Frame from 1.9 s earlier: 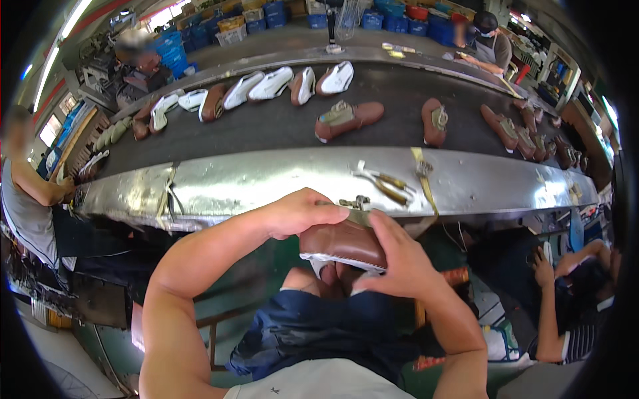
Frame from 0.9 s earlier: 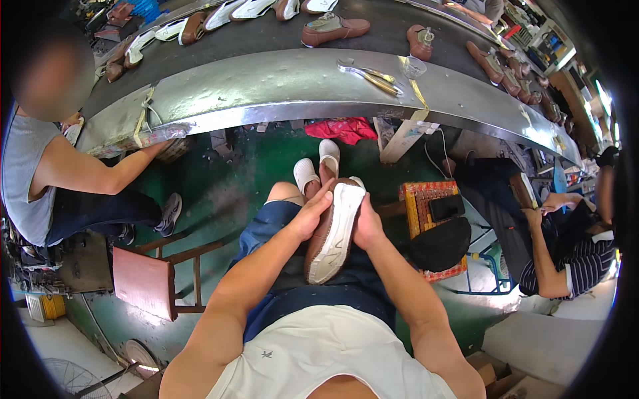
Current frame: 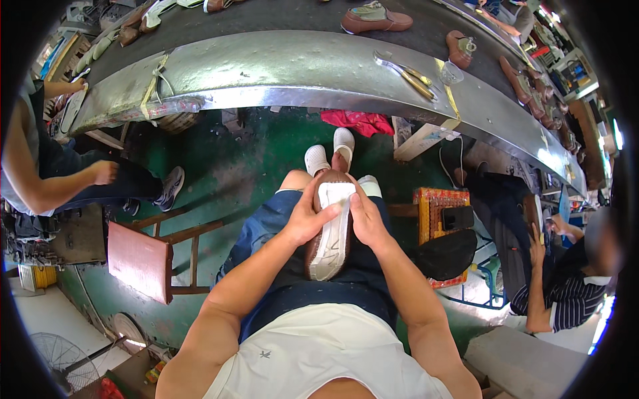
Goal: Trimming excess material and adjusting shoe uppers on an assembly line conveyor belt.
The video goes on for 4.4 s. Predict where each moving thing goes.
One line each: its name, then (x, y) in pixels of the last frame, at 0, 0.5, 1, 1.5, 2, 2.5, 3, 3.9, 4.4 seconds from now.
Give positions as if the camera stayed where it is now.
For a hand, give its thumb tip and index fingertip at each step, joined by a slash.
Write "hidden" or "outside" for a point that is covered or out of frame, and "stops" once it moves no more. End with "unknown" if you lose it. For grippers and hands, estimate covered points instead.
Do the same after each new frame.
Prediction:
brown leather shoe with olive laces: (329, 225) (327, 226) (323, 228) (317, 231) (319, 232) (320, 231) (334, 228) (329, 228) (322, 229)
left hand: (335, 203)/(325, 174) (338, 208)/(326, 173) (327, 224)/(317, 181) (320, 228)/(306, 186) (321, 229)/(310, 183) (318, 233)/(308, 178) (340, 221)/(333, 172) (329, 210)/(325, 175) (323, 209)/(318, 177)
right hand: (354, 194)/(345, 175) (342, 201)/(357, 203) (351, 197)/(337, 185) (339, 212)/(327, 185) (334, 221)/(330, 188) (328, 216)/(332, 186) (339, 218)/(352, 200) (341, 206)/(344, 191) (343, 197)/(332, 183)

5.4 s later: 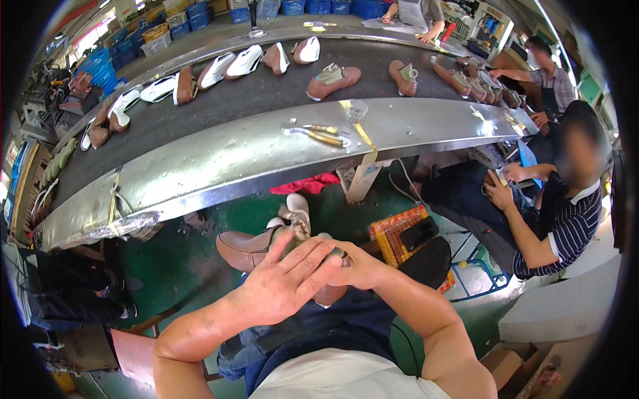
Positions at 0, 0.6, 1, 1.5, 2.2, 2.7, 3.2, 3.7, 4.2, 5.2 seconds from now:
brown leather shoe with olive laces: (275, 253) (401, 90) (378, 74) (395, 76) stops
lasting pliers with yellowish handles: (318, 134) (318, 134) (318, 134) (318, 134) (318, 134) (318, 134) (318, 134) (312, 134) (220, 92) (194, 71)
brown shoe with loose white lining: (160, 89) (160, 89) (160, 89) (160, 89) (160, 89) (160, 89) (160, 89) (160, 89) (160, 89) (167, 73)
left hand: (308, 290)/(331, 255) (237, 170)/(225, 157) (237, 175)/(228, 159) (237, 171)/(228, 159) (239, 296)/(235, 297) (234, 321)/(225, 324) (230, 297)/(224, 302) (202, 160)/(201, 167) (198, 132)/(195, 137) (176, 124)/(162, 120)
right hand: (329, 274)/(304, 247) (425, 101)/(410, 98) (379, 84)/(396, 80) (385, 110)/(397, 102) (360, 290)/(368, 290) (369, 306)/(379, 302) (333, 220)/(336, 208) (324, 148)/(331, 129) (222, 96)/(222, 104) (194, 79)/(193, 82)

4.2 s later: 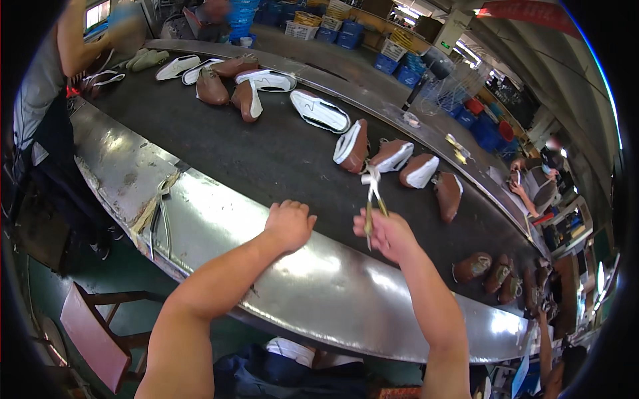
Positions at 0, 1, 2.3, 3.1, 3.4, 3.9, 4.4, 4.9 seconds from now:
lasting pliers with yellowish handles: (373, 201) (370, 152) outside outside outside outside outside outside
brown shoe with loose white lining: (319, 111) (342, 125) outside outside outside outside outside outside
left hand: (312, 217)/(303, 215) (299, 194)/(284, 171) outside/(325, 388) outside/(247, 394) outside/(244, 388) (235, 391)/(239, 378) (235, 387)/(239, 371) (233, 385)/(236, 365)
right hand: (373, 209)/(363, 214) (362, 162)/(356, 161) outside outside outside outside outside outside

